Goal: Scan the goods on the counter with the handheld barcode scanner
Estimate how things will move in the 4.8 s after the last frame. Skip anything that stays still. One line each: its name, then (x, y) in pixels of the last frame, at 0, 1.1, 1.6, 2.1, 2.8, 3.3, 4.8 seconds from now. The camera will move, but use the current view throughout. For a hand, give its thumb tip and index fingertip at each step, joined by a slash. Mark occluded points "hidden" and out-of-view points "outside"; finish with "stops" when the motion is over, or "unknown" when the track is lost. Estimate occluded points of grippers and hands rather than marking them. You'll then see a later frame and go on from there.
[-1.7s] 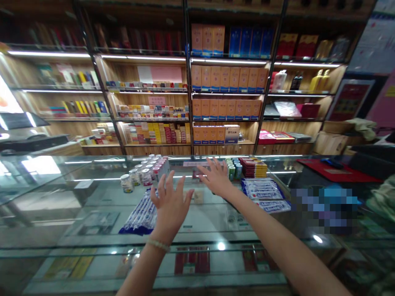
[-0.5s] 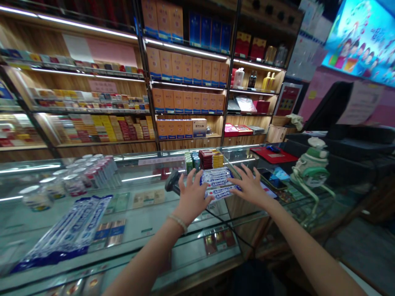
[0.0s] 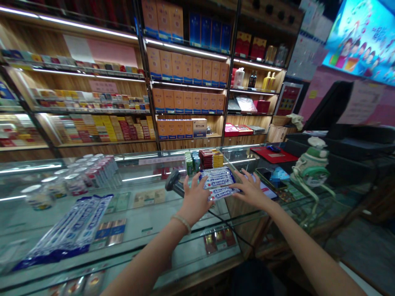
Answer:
black handheld barcode scanner: (176, 185) (176, 185) (176, 185) (176, 185) (176, 185) (176, 185) (165, 188)
long blue-and-white candy packet: (221, 192) (175, 166) (163, 164) (161, 167) (162, 170) (165, 170) (154, 168)
left hand: (213, 201)/(211, 198) (158, 170)/(159, 166) (146, 168)/(148, 164) (144, 169)/(146, 169) (145, 170)/(146, 175) (155, 177)/(154, 164) (139, 175)/(141, 170)
right hand: (233, 193)/(230, 187) (188, 167)/(188, 163) (175, 164)/(175, 160) (173, 165)/(174, 167) (173, 169)/(174, 170) (177, 167)/(177, 170) (169, 198)/(181, 180)

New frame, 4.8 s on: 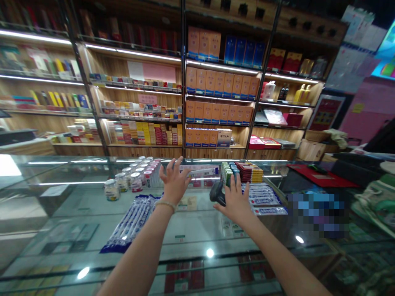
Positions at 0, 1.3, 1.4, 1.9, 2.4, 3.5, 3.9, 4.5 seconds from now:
black handheld barcode scanner: (218, 194) (221, 187) (221, 186) (216, 189) (217, 192) (227, 202) stops
long blue-and-white candy packet: (201, 173) (198, 169) (198, 169) (197, 169) (198, 170) (208, 172) (213, 174) (197, 170)
left hand: (189, 178)/(191, 173) (188, 175)/(187, 171) (187, 176)/(186, 171) (187, 176)/(186, 171) (187, 176)/(187, 172) (197, 177)/(198, 175) (202, 178)/(199, 182) (184, 175)/(178, 178)
right hand: (215, 205)/(225, 187) (217, 196)/(216, 193) (217, 196)/(216, 192) (216, 197)/(217, 190) (215, 200)/(221, 190) (224, 168)/(222, 168) (228, 170)/(228, 171) (212, 162)/(212, 161)

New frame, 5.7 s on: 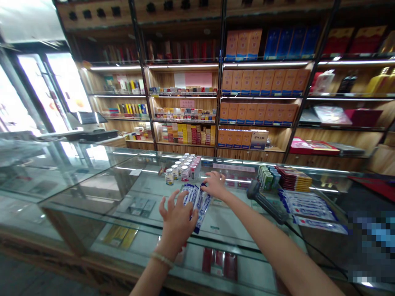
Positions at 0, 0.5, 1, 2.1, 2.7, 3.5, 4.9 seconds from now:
long blue-and-white candy packet: (320, 225) (320, 225) (320, 225) (320, 225) (320, 225) (324, 214) (248, 170)
left hand: (193, 209)/(192, 213) (191, 207)/(191, 203) (200, 199)/(194, 186) (264, 187)/(259, 174) (302, 203)/(300, 195) (300, 212)/(298, 207) (233, 170)/(230, 170)
right hand: (201, 188)/(202, 187) (198, 189)/(200, 186) (202, 184)/(202, 171) (285, 182)/(283, 170) (333, 205)/(327, 198) (340, 219)/(337, 216) (260, 171)/(260, 173)

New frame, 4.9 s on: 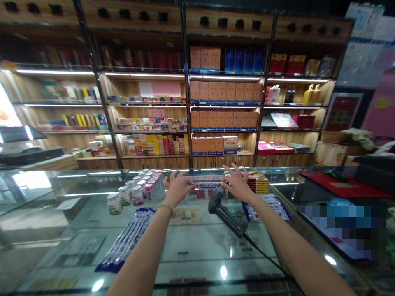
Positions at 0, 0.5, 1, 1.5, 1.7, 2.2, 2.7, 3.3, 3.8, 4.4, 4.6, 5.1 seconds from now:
black handheld barcode scanner: (226, 215) (226, 215) (226, 215) (226, 215) (226, 215) (226, 215) (226, 215) (226, 215) (215, 206) (215, 203) stops
long blue-and-white candy packet: (207, 185) (211, 182) (211, 188) (210, 188) (210, 186) (211, 186) (212, 185) (206, 184) (203, 183) (199, 182) stops
left hand: (195, 186)/(192, 187) (199, 187)/(201, 176) (202, 190)/(203, 184) (202, 190)/(202, 190) (201, 189)/(200, 191) (203, 192)/(205, 182) (204, 191)/(204, 185) (197, 187)/(197, 181) (195, 188)/(196, 181) (192, 188)/(192, 180) stops
right hand: (222, 183)/(223, 185) (224, 182)/(224, 184) (222, 186)/(222, 189) (223, 184)/(221, 189) (222, 185)/(220, 186) (223, 184)/(222, 187) (223, 183)/(222, 185) (221, 195)/(227, 179) (211, 218)/(225, 201) (217, 212)/(221, 200) (218, 207)/(217, 197) (212, 212)/(216, 209)

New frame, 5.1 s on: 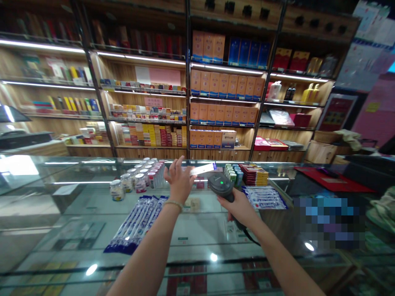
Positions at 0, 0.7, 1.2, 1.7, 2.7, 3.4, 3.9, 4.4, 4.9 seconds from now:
black handheld barcode scanner: (224, 189) (217, 191) (218, 192) (219, 194) (230, 205) stops
long blue-and-white candy packet: (202, 169) (201, 169) (201, 170) (202, 170) (212, 172) (216, 176) (217, 172) (209, 174) (182, 185)
left hand: (194, 176)/(193, 171) (194, 176)/(194, 169) (195, 176)/(194, 169) (195, 176)/(194, 170) (201, 179)/(202, 172) (205, 177)/(203, 179) (203, 174)/(199, 175) (194, 175)/(189, 177) (166, 196)/(162, 202)
right hand: (217, 199)/(219, 197) (218, 202)/(219, 187) (215, 201)/(222, 189) (214, 204)/(223, 190) (222, 181)/(222, 170) (226, 176)/(226, 177) (231, 168)/(233, 173) (229, 165)/(230, 170) (202, 171)/(202, 173)

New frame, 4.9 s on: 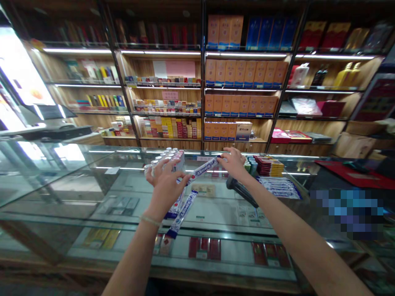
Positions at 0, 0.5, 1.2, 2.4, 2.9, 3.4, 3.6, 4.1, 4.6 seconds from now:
long blue-and-white candy packet: (203, 169) (180, 190) (174, 200) (182, 192) stops
left hand: (190, 176)/(186, 181) (170, 204)/(167, 212) (167, 208)/(163, 214) (188, 190)/(184, 181) (233, 172)/(230, 165) (254, 175)/(252, 165) (258, 177)/(258, 168) (267, 186)/(265, 182) (265, 187)/(265, 185)
right hand: (218, 159)/(218, 160) (187, 174)/(188, 174) (181, 182)/(181, 182) (196, 178)/(195, 167) (239, 169)/(238, 161) (274, 172)/(272, 163) (287, 177)/(284, 169) (294, 190)/(290, 182) (296, 190)/(292, 186)

